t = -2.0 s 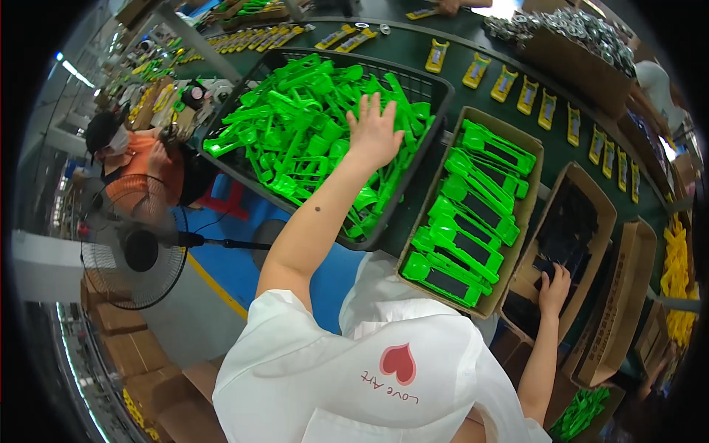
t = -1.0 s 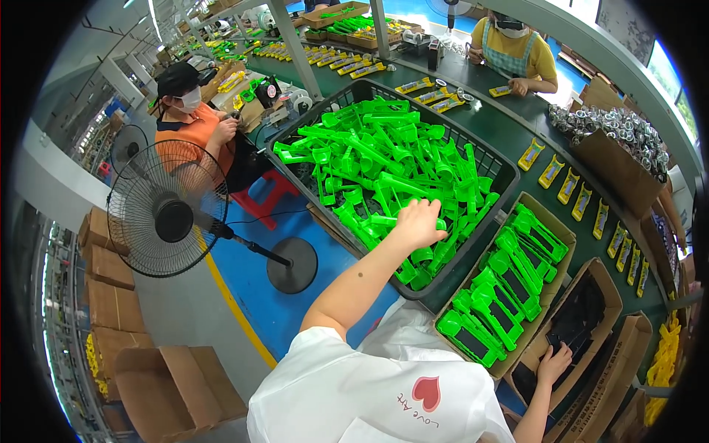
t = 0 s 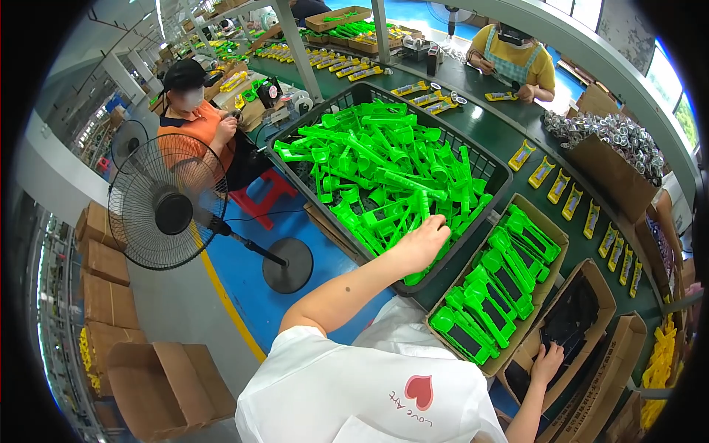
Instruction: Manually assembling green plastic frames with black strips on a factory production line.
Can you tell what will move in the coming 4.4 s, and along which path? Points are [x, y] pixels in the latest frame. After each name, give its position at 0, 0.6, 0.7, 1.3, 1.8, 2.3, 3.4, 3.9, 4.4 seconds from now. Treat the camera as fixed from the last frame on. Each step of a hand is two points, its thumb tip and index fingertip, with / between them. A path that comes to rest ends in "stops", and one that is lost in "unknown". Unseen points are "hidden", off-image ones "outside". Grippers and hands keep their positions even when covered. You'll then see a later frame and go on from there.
green plastic frame: [422, 216] [421, 217] [464, 223] [538, 298] [543, 313] [542, 314] [543, 318] [541, 306] [510, 320]
black strip: hidden [549, 331] [548, 317] [520, 334] [536, 330] [536, 323] [523, 317] [538, 326] [515, 335]
left hand: [429, 245]/[440, 233] [399, 221]/[403, 216] [414, 236]/[422, 232] [487, 294]/[498, 303] [492, 310]/[498, 310] [491, 317]/[498, 313] [491, 321]/[499, 314] [492, 303]/[498, 303] [468, 308]/[474, 302]
right hand: [543, 347]/[551, 343] [546, 338]/[544, 337] [534, 327]/[532, 324] [503, 335]/[503, 332] [520, 328]/[524, 319] [521, 331]/[525, 328] [520, 323]/[522, 329] [519, 334]/[522, 341] [511, 344]/[508, 354]

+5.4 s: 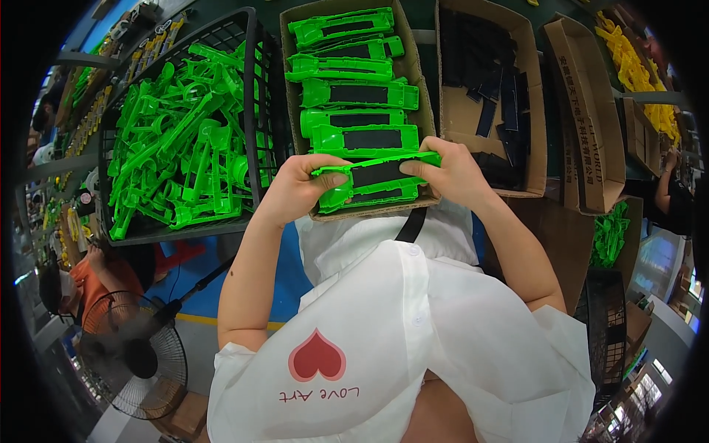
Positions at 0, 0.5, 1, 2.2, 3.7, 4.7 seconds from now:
green plastic frame: [374, 175] [398, 161] [357, 101] stops
black strip: [379, 174] [403, 168] [370, 104] stops
green plastic frame: hidden hidden hidden [231, 103] [384, 159] [392, 191]
black strip: hidden hidden [476, 109] [440, 113] [391, 156] [394, 190]
left hand: [346, 180]/[350, 171] [389, 175]/[378, 171] [371, 108]/[356, 71] [234, 149]/[245, 129] [354, 164]/[360, 157] [389, 191]/[381, 188]
right hand: [403, 172]/[419, 167] [390, 188]/[413, 141] [471, 120]/[491, 117] [440, 120]/[434, 117] [424, 150]/[445, 148] [397, 212]/[411, 171]

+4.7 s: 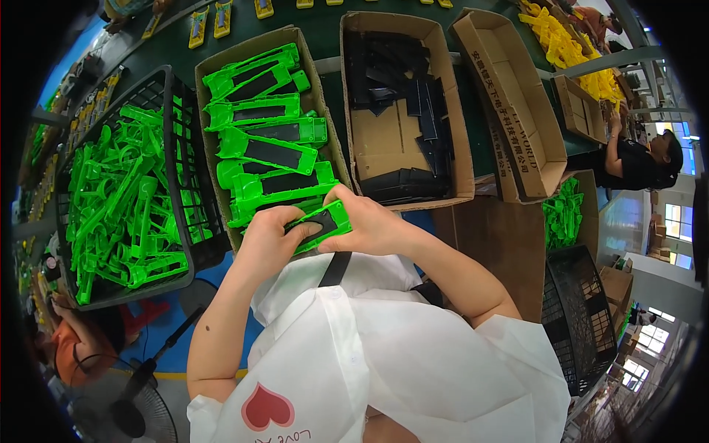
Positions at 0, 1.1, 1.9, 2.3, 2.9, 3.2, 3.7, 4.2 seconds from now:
green plastic frame: [317, 226] [289, 177] [282, 175] stops
black strip: [318, 225] [296, 176] stops
green plastic frame: hidden hidden [167, 173] [129, 173] [198, 139] [217, 150] [290, 172] [286, 193]
black strip: hidden hidden [427, 107] [385, 128] [355, 151] [329, 147] [319, 186] [308, 189]
left hand: [308, 228]/[301, 226] [254, 204]/[229, 176] [180, 182]/[161, 185] [125, 179]/[119, 181] [127, 165]/[160, 146] [168, 173]/[185, 163] [258, 191]/[266, 182] [262, 204]/[268, 199]
right hand: [319, 247]/[327, 204] [427, 126]/[437, 121] [424, 127]/[435, 122] [388, 132]/[386, 136] [347, 160]/[349, 147] [336, 142]/[336, 140] [335, 178]/[336, 185] [319, 184]/[333, 193]

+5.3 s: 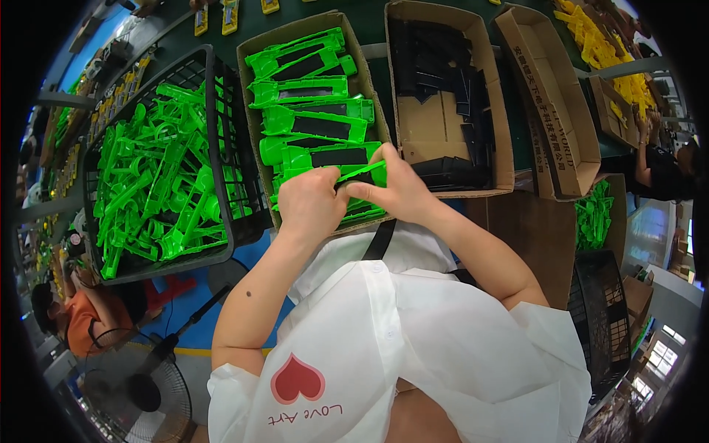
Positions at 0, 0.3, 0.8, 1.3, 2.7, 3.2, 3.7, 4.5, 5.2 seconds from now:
green plastic frame: [357, 174] [320, 137] [325, 138] stops
black strip: [358, 181] [326, 136] [337, 137] stops
green plastic frame: hidden hidden hidden [197, 215] [317, 156] [328, 184] [337, 187] [320, 84] [313, 46]
black strip: hidden hidden [469, 107] [466, 109] [381, 168] [353, 174] [345, 182] [334, 88] [317, 47]
left hand: [356, 188]/[329, 191] [334, 160]/[308, 114] [360, 178]/[340, 141] [222, 173]/[210, 177] [295, 187]/[300, 174] [307, 192]/[313, 186] [307, 197]/[313, 188] [326, 94]/[319, 84] [301, 43]/[293, 38]
right hand: [348, 192]/[370, 168] [417, 148]/[428, 141] [465, 116]/[476, 121] [459, 112]/[466, 122] [392, 168]/[397, 171] [362, 167]/[368, 173] [363, 170]/[384, 165] [387, 160]/[395, 135] [456, 145]/[469, 140]

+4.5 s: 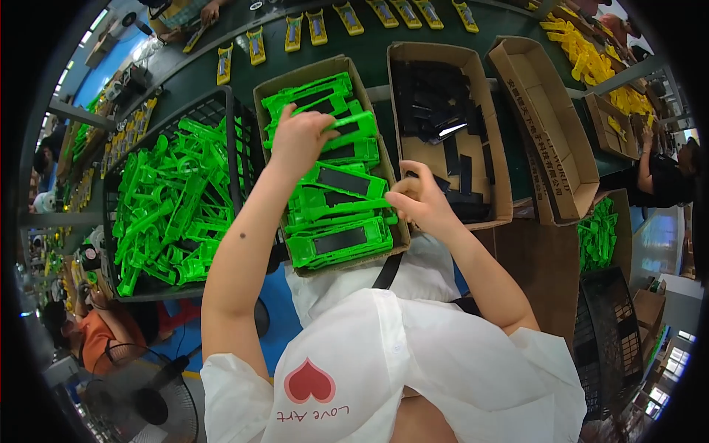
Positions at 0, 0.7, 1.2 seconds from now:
green plastic frame: [329, 125] [321, 87] [310, 85]
black strip: [341, 128] [325, 87] [312, 84]
black strip: [465, 174] [468, 165] [476, 145]
left hand: [334, 135]/[328, 125] [311, 84]/[303, 79] [312, 98]/[296, 78]
right hand: [391, 196]/[399, 171] [458, 177]/[470, 171] [472, 157]/[475, 159]

